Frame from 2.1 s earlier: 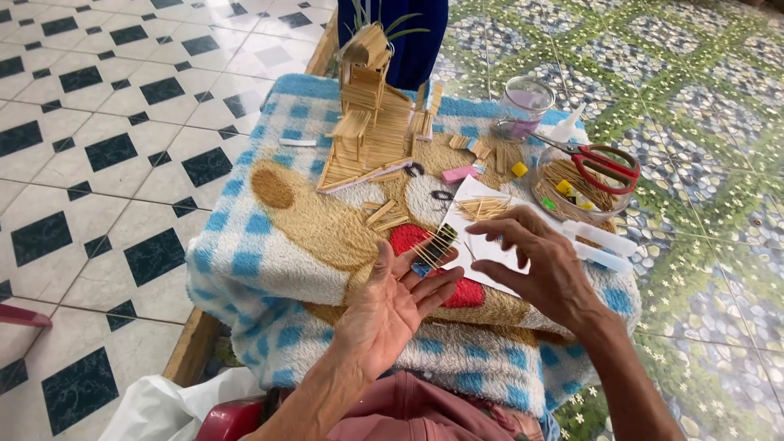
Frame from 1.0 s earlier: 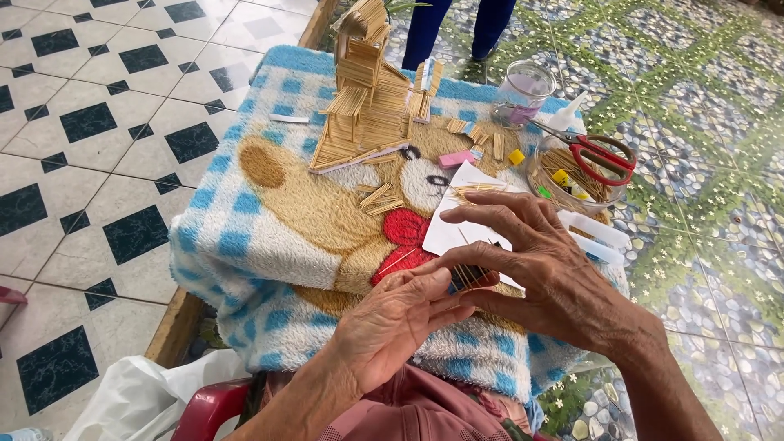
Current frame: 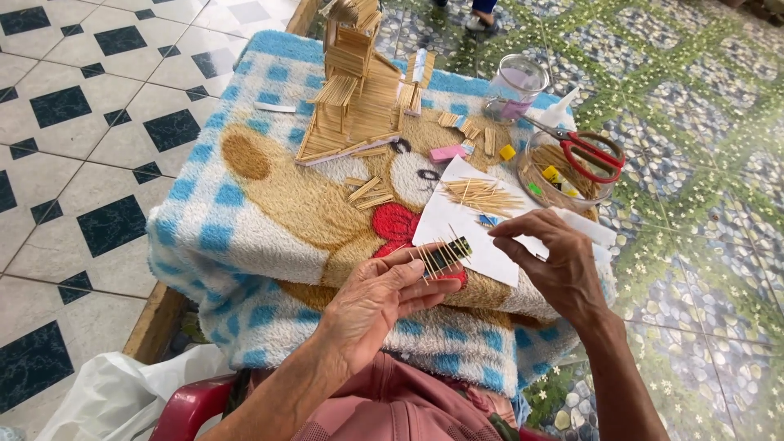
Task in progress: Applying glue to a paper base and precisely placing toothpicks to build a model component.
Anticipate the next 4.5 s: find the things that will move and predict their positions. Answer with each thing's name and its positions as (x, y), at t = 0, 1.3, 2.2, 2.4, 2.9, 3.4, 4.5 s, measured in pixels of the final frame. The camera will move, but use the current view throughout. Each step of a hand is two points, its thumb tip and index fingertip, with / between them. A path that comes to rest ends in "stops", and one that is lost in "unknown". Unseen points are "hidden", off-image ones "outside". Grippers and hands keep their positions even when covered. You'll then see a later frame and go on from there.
black and blue paper strip with toothpicks: (442, 257) (431, 243) (436, 250) (449, 260) stops
short wooden toothpick: (453, 232) hidden (479, 214) hidden hidden hidden hidden
left hand: (423, 263)/(443, 244) (410, 253)/(431, 232) (416, 258)/(436, 239) (430, 267)/(451, 249) (432, 268)/(452, 261) (433, 271)/(450, 265) (429, 270)/(441, 265)
right hand: (496, 243)/(492, 235) (457, 244)/(448, 222) (482, 238)/(479, 202) (462, 272)/(450, 235) (444, 281)/(436, 249) (444, 282)/(435, 252) (454, 284)/(437, 247)

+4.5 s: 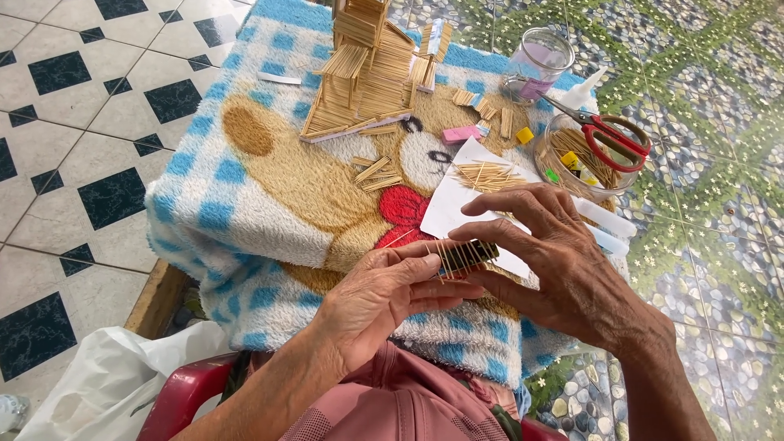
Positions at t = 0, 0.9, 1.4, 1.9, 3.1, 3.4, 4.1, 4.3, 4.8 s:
black and blue paper strip with toothpicks: (464, 256) (462, 251) (464, 254) (479, 270) (472, 307) (471, 309) (458, 294) stops
left hand: (442, 260)/(455, 255) (437, 255)/(460, 238) (441, 258)/(468, 241) (457, 270)/(485, 256) (453, 305)/(486, 285) (451, 309)/(485, 287) (442, 301)/(474, 277) (442, 298)/(469, 268) (439, 297)/(468, 271)
right hand: (469, 277)/(453, 237) (490, 261)/(483, 222) (495, 266)/(488, 218) (488, 313)/(480, 230) (439, 349)/(438, 270) (437, 337)/(428, 282) (428, 325)/(422, 268) (422, 323)/(419, 265) (429, 316)/(428, 262)

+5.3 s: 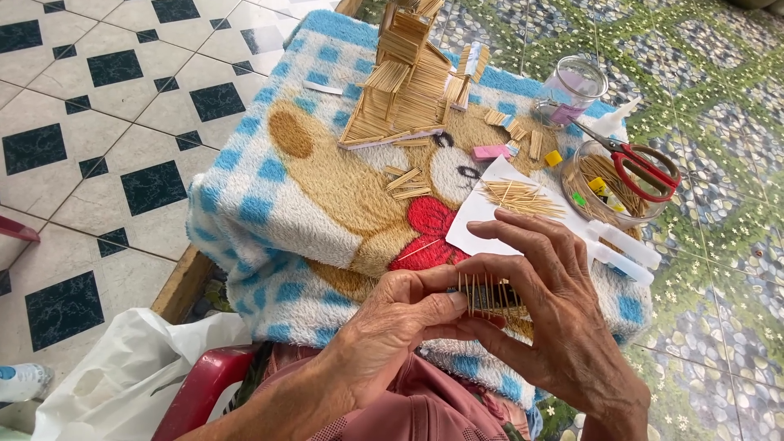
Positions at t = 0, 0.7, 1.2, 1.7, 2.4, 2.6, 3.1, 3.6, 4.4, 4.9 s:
black and blue paper strip with toothpicks: (489, 295) (485, 294) (480, 295) (473, 293) (470, 288) (472, 288) (474, 288) (470, 286) stops
left hand: (474, 300)/(502, 272) (474, 297)/(501, 271) (475, 297)/(499, 262) (454, 309)/(483, 254) (450, 297)/(477, 252) (457, 297)/(481, 249) (460, 290)/(480, 253) (458, 288)/(477, 250) (460, 283)/(477, 246) (456, 282)/(474, 249)
right hand: (460, 316)/(463, 264) (458, 315)/(462, 263) (451, 318)/(454, 261) (452, 317)/(448, 266) (444, 314)/(444, 261) (445, 313)/(444, 262) (450, 313)/(452, 252) (447, 310)/(450, 259) (454, 306)/(456, 252) (453, 299)/(450, 252)

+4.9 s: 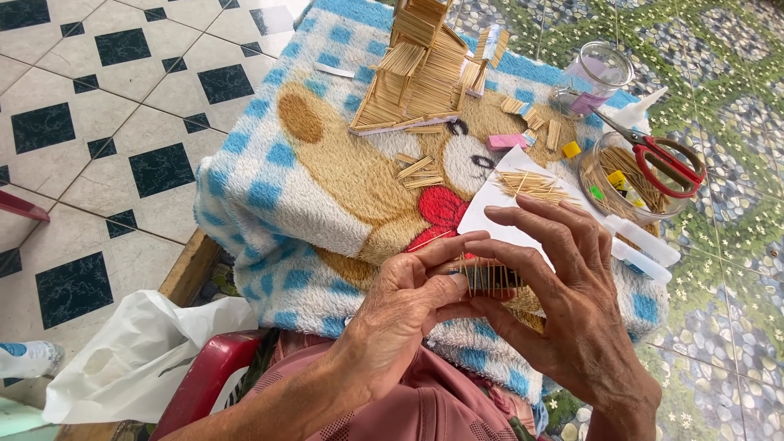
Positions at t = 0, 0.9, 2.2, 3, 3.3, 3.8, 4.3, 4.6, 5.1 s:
black and blue paper strip with toothpicks: (488, 278) (489, 281) (488, 280) (478, 262) (486, 247) (505, 227) (505, 231) stops
left hand: (475, 276)/(493, 242) (478, 279)/(500, 249) (473, 275)/(498, 249) (468, 265)/(483, 226) (477, 247)/(487, 217) (486, 232)/(495, 211) (464, 238)/(472, 210) (473, 170)/(490, 144) (507, 111)/(526, 104)
right hand: (471, 294)/(470, 245) (461, 306)/(469, 248) (462, 305)/(468, 245) (515, 263)/(505, 256) (524, 249)/(514, 256) (538, 227)/(530, 235) (536, 229)/(532, 233) (535, 228)/(532, 235) (563, 221)/(558, 218)

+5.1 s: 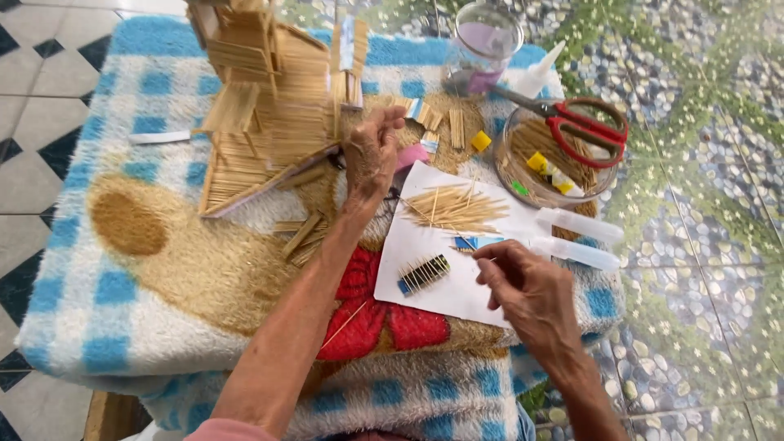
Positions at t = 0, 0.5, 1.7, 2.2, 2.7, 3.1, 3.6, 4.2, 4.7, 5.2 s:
single wooden toothpick: (343, 325) (327, 338) (451, 264) (451, 267) (449, 267) (449, 269) stops
left hand: (389, 126)/(407, 112) (384, 123)/(396, 111) (385, 121)/(396, 110) (385, 125)/(396, 112) (386, 124)/(398, 115) (388, 127)/(397, 117) (385, 127)/(395, 125) (387, 126)/(392, 130) stops
right hand: (482, 264)/(477, 259) (351, 320)/(333, 314) (451, 253)/(468, 246) (448, 255)/(465, 247) (447, 255)/(466, 249) (448, 256)/(465, 255) (447, 257)/(465, 259) (447, 258)/(465, 260) (441, 259)/(461, 250) (445, 259)/(469, 249)

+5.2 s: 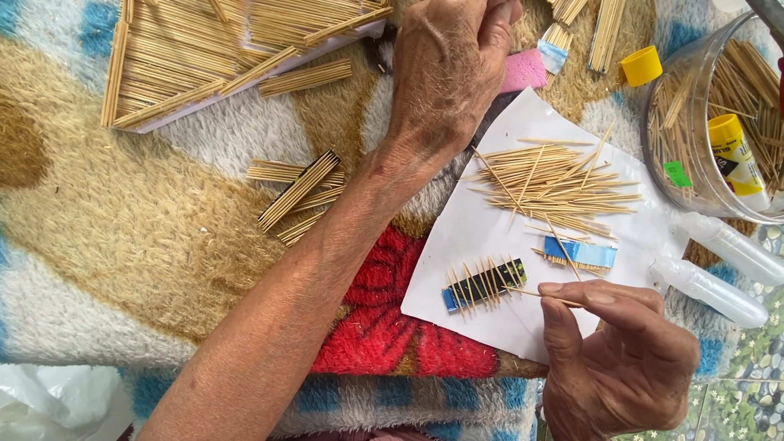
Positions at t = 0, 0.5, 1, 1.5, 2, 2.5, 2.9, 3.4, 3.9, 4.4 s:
single wooden toothpick: (539, 295) (541, 290) (540, 291) (569, 324) (583, 327) (580, 322) (578, 321) (576, 319) (583, 323) (583, 327)
left hand: (501, 2)/(506, 17) (507, 4)/(506, 16) outside/(515, 22) (603, 196)/(547, 205) (540, 369)/(541, 330) (538, 366)/(539, 332) (537, 364)/(539, 330) (535, 361)/(540, 333) (530, 360)/(541, 330) (528, 356)/(539, 330)
right hand: (545, 295)/(603, 303) (551, 292)/(607, 307) (546, 290)/(592, 305) (576, 323)/(602, 335) (585, 324)/(615, 336) (581, 321)/(617, 328) (585, 319)/(615, 328) (583, 318)/(611, 328) (588, 322)/(618, 334) (581, 327)/(616, 338)

